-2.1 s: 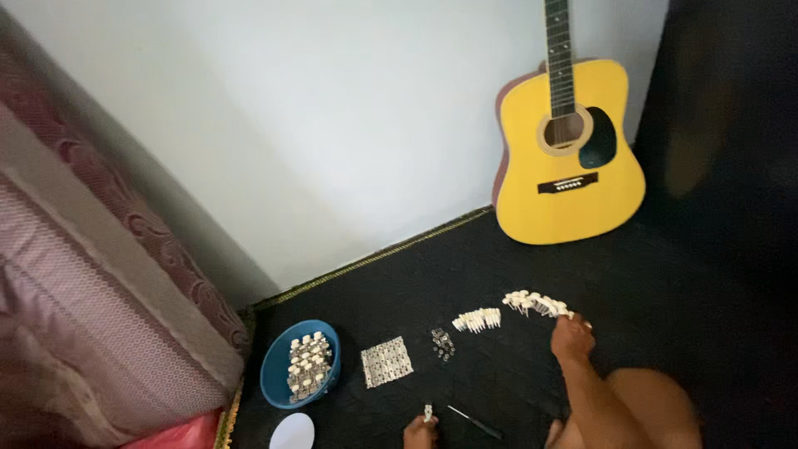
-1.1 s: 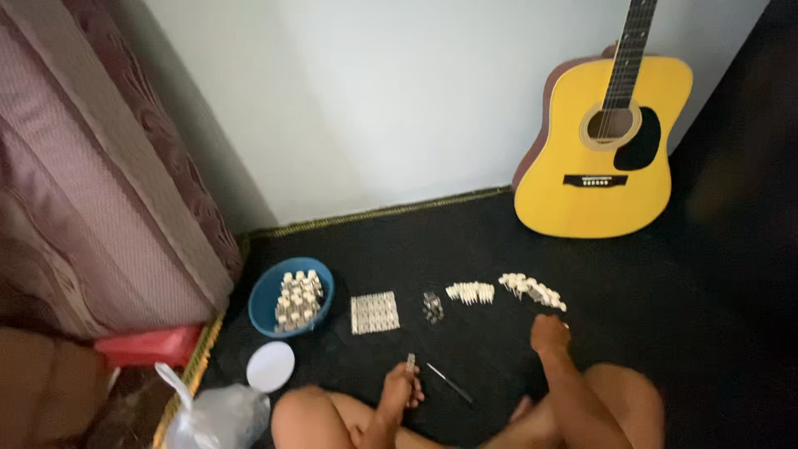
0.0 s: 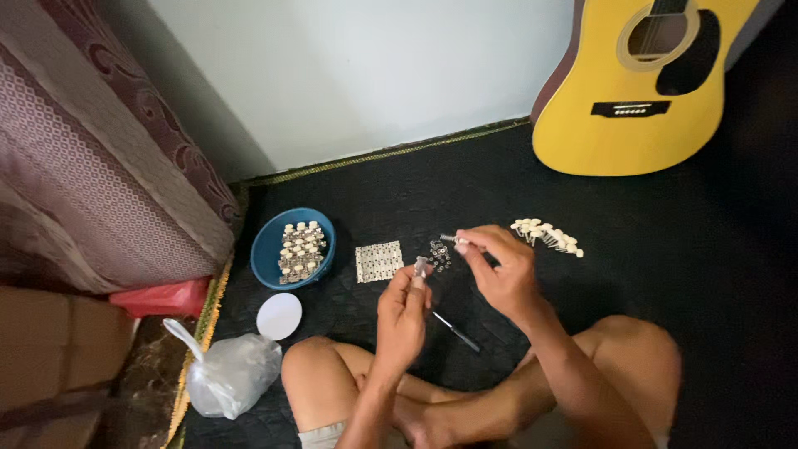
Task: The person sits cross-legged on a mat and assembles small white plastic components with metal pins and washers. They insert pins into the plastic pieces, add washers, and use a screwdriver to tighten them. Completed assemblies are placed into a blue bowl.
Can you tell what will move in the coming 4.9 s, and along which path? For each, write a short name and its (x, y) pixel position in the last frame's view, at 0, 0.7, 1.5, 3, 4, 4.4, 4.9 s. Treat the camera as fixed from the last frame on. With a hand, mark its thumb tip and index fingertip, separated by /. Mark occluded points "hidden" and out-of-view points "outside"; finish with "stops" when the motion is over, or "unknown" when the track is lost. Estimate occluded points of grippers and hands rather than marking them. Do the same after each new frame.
small metal tuner base plate: (420, 268) (453, 260) (438, 263) (411, 315) (414, 312) stops
tuning peg with white knob: (455, 239) (491, 248) (461, 260) (423, 309) (569, 246) (566, 250) hidden
left hand: (419, 280)/(433, 272) (451, 267)/(466, 274) (431, 263)/(443, 289) (401, 310)/(422, 322) (414, 312)/(421, 316) stops
right hand: (460, 244)/(456, 236) (475, 260)/(468, 253) (450, 276)/(448, 262) (426, 313)/(419, 309) (573, 250)/(569, 246) (572, 252)/(570, 250) (568, 245)/(567, 239)

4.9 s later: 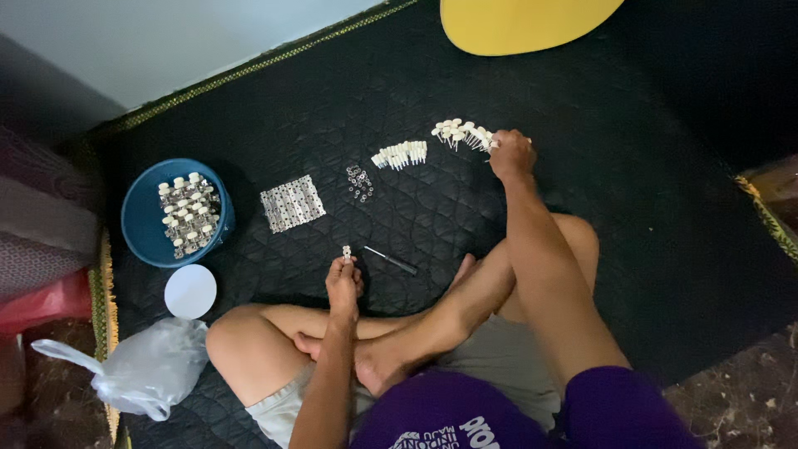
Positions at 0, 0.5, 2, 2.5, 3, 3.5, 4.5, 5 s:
tuning peg with white knob: hidden (489, 148) (362, 261) stops
left hand: (348, 260)/(355, 260) (350, 261)/(358, 258) (357, 264)/(368, 265) (358, 267)/(369, 270) stops
right hand: (494, 148)/(493, 142) (496, 148)/(494, 152) (366, 261)/(356, 263) (364, 264)/(360, 267) (368, 259)/(363, 257) (365, 270)/(360, 259) stops

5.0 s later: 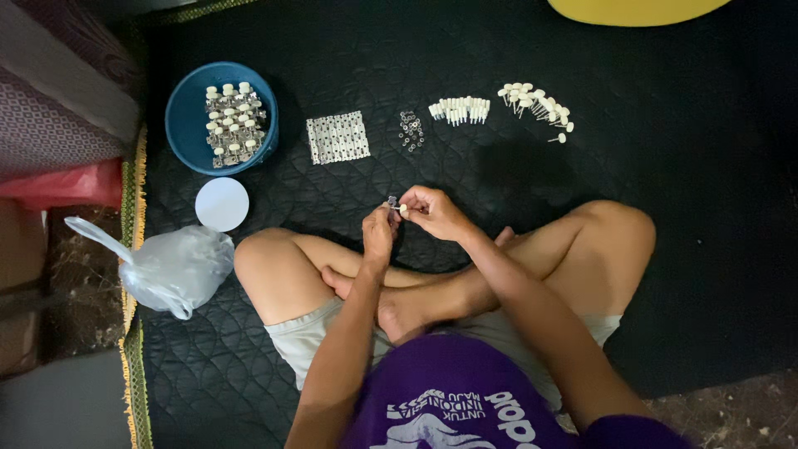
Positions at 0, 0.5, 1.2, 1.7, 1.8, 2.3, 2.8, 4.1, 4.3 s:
tuning peg with white knob: (400, 207) (401, 205) (400, 206) (400, 207) (401, 207) (401, 205) (525, 119) (537, 134) (537, 134)
tuning peg with white knob: hidden hidden hidden hidden hidden hidden hidden (436, 152) (404, 193)
right hand: (401, 215)/(397, 204) (401, 213)/(397, 203) (401, 213)/(397, 203) (401, 213)/(397, 203) (403, 215)/(398, 204) (402, 208)/(397, 201) (534, 113)/(529, 114) (445, 156)/(440, 146) (408, 197)/(403, 187)

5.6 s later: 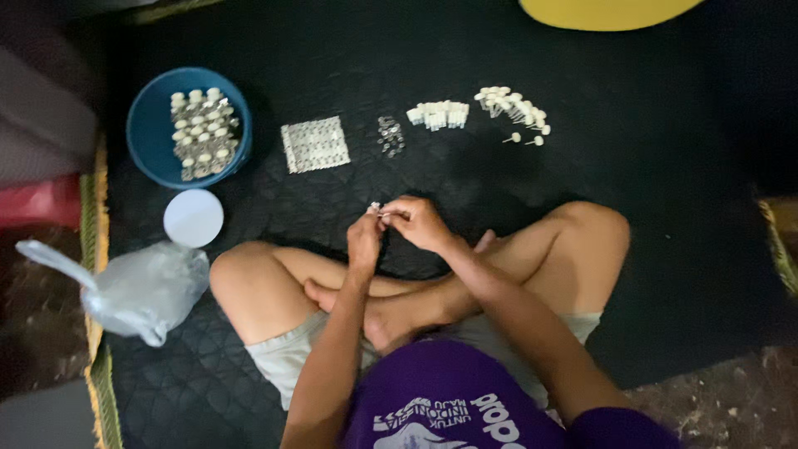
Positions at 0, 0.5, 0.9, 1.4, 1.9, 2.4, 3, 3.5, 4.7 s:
tuning peg with white knob: (385, 215) (383, 216) (381, 216) (381, 219) (384, 216) (380, 213) (379, 213) (384, 213) (502, 125)
right hand: (384, 220)/(378, 213) (383, 219)/(379, 212) (381, 221)/(378, 215) (380, 223)/(378, 216) (383, 223)/(379, 213) (382, 221)/(378, 208) (382, 221)/(380, 208) (382, 219)/(379, 211) (505, 119)/(502, 119)

